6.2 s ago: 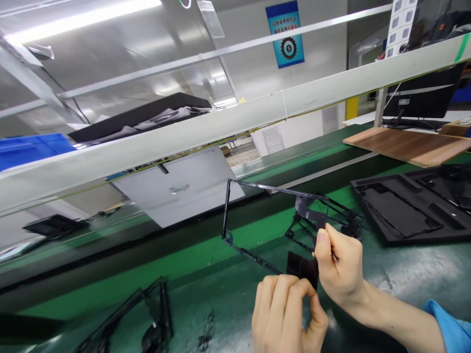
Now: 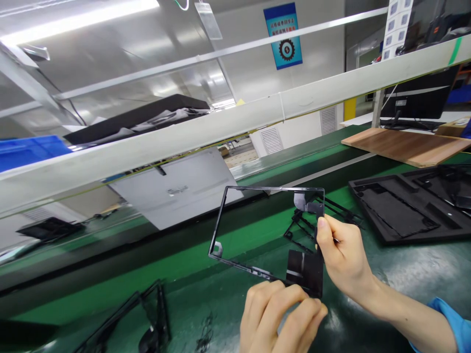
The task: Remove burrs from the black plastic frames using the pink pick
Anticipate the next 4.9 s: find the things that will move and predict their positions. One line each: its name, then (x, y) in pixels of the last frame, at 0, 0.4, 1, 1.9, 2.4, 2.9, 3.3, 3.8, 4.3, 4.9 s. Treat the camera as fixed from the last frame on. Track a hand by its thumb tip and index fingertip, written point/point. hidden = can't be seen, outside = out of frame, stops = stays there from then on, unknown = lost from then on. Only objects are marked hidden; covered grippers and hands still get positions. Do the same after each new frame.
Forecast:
black plastic frame: (269, 238) (271, 237) (267, 237) (271, 232) (288, 275) (286, 310) (283, 304) (281, 304) (282, 306) (282, 301)
pink pick: hidden hidden hidden hidden hidden hidden (299, 349) outside (288, 337) (291, 345)
right hand: (318, 219)/(330, 247) (318, 222)/(330, 251) (319, 224)/(329, 253) (328, 226)/(339, 257) (319, 265)/(336, 295) unknown

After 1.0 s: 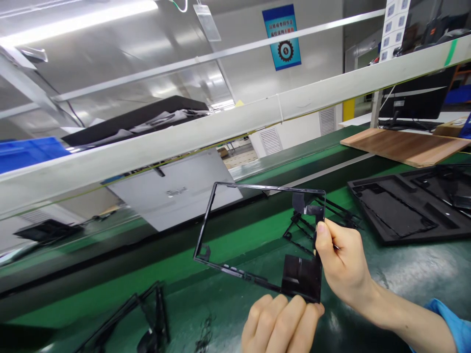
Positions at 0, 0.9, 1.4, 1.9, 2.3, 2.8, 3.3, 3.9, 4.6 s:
black plastic frame: (265, 238) (269, 233) (286, 276) (285, 311) (282, 305) (280, 305) (281, 307) (282, 302) (283, 301)
pink pick: hidden hidden hidden hidden (298, 350) outside (287, 338) (291, 346) (290, 346)
left hand: (303, 296)/(313, 308) (302, 298)/(310, 309) (302, 340)/(309, 344) outside/(276, 351) outside/(274, 349) outside/(268, 350) outside/(269, 351) stops
right hand: (317, 225)/(327, 254) (325, 227)/(337, 258) (318, 266)/(335, 295) unknown

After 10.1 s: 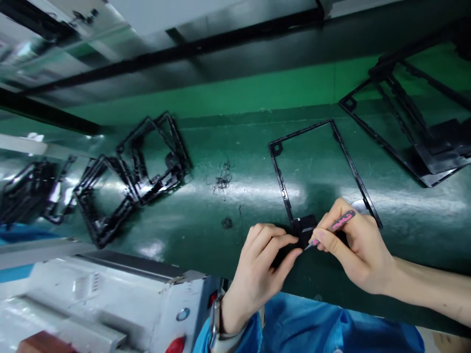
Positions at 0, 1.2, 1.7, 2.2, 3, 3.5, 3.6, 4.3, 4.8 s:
pink pick: (331, 228) (331, 221) (325, 227) (329, 221) (328, 221) (328, 224) (327, 227) (322, 236) (321, 236)
left hand: (295, 246)/(296, 241) (290, 243)/(294, 254) (273, 251)/(276, 257) (294, 243)/(297, 248) (281, 263)/(287, 273) (283, 257)/(284, 265) (277, 248)/(278, 252) (300, 253)/(296, 230) (298, 253)/(296, 230)
right hand: (319, 228)/(319, 238) (314, 223)/(320, 230) (311, 228)/(314, 235) (315, 223)/(319, 231) (314, 223)/(318, 230) (314, 226)/(316, 232) (313, 229)/(314, 236) (311, 235)/(313, 244) (308, 237)/(313, 244)

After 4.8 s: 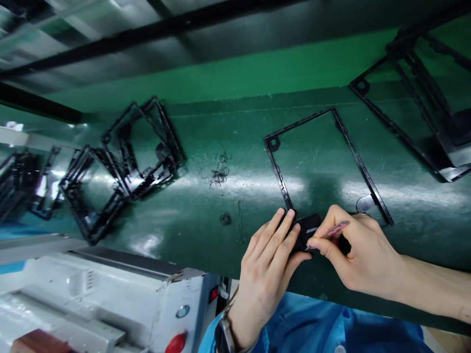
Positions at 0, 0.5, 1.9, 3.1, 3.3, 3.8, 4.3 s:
pink pick: (329, 234) (330, 234) (330, 235) (330, 234) (330, 234) (336, 230) (337, 228)
left hand: (303, 251)/(301, 228) (304, 254)/(301, 227) (302, 252)/(302, 228) (302, 252)/(302, 228) (302, 252)/(302, 228) (299, 253)/(302, 255) (284, 250)/(293, 259)
right hand: (314, 236)/(320, 243) (314, 235)/(320, 243) (315, 235)/(322, 245) (318, 234)/(324, 247) (318, 234)/(323, 246) (322, 232)/(328, 242) (323, 232)/(329, 241)

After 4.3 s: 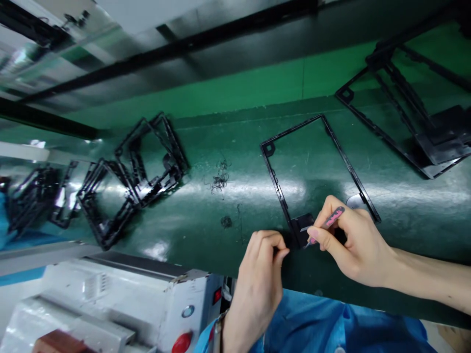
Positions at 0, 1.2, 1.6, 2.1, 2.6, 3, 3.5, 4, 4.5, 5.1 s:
black plastic frame: (319, 180) (323, 180) (324, 180) (323, 179) (323, 179) (322, 179) (322, 180) (322, 181) (356, 201) (386, 231)
pink pick: (326, 226) (330, 222) (326, 239) (321, 258) (320, 258) (322, 260) (322, 258) (323, 260) (423, 322) outside
left hand: (279, 248)/(288, 257) (300, 245)/(305, 245) (290, 241)/(299, 238) (299, 253)/(306, 248) (300, 239)/(302, 246) (294, 243)/(299, 241) (302, 243)/(302, 247) (275, 226)/(281, 230) (318, 267)/(320, 275) (370, 323)/(381, 309)
right hand: (313, 229)/(319, 237) (314, 223)/(321, 232) (353, 273)/(349, 281) (332, 238)/(323, 249) (331, 238)/(326, 250) (331, 236)/(324, 250) (334, 236)/(326, 250) (330, 240)/(327, 250) (404, 278)/(386, 277) outside

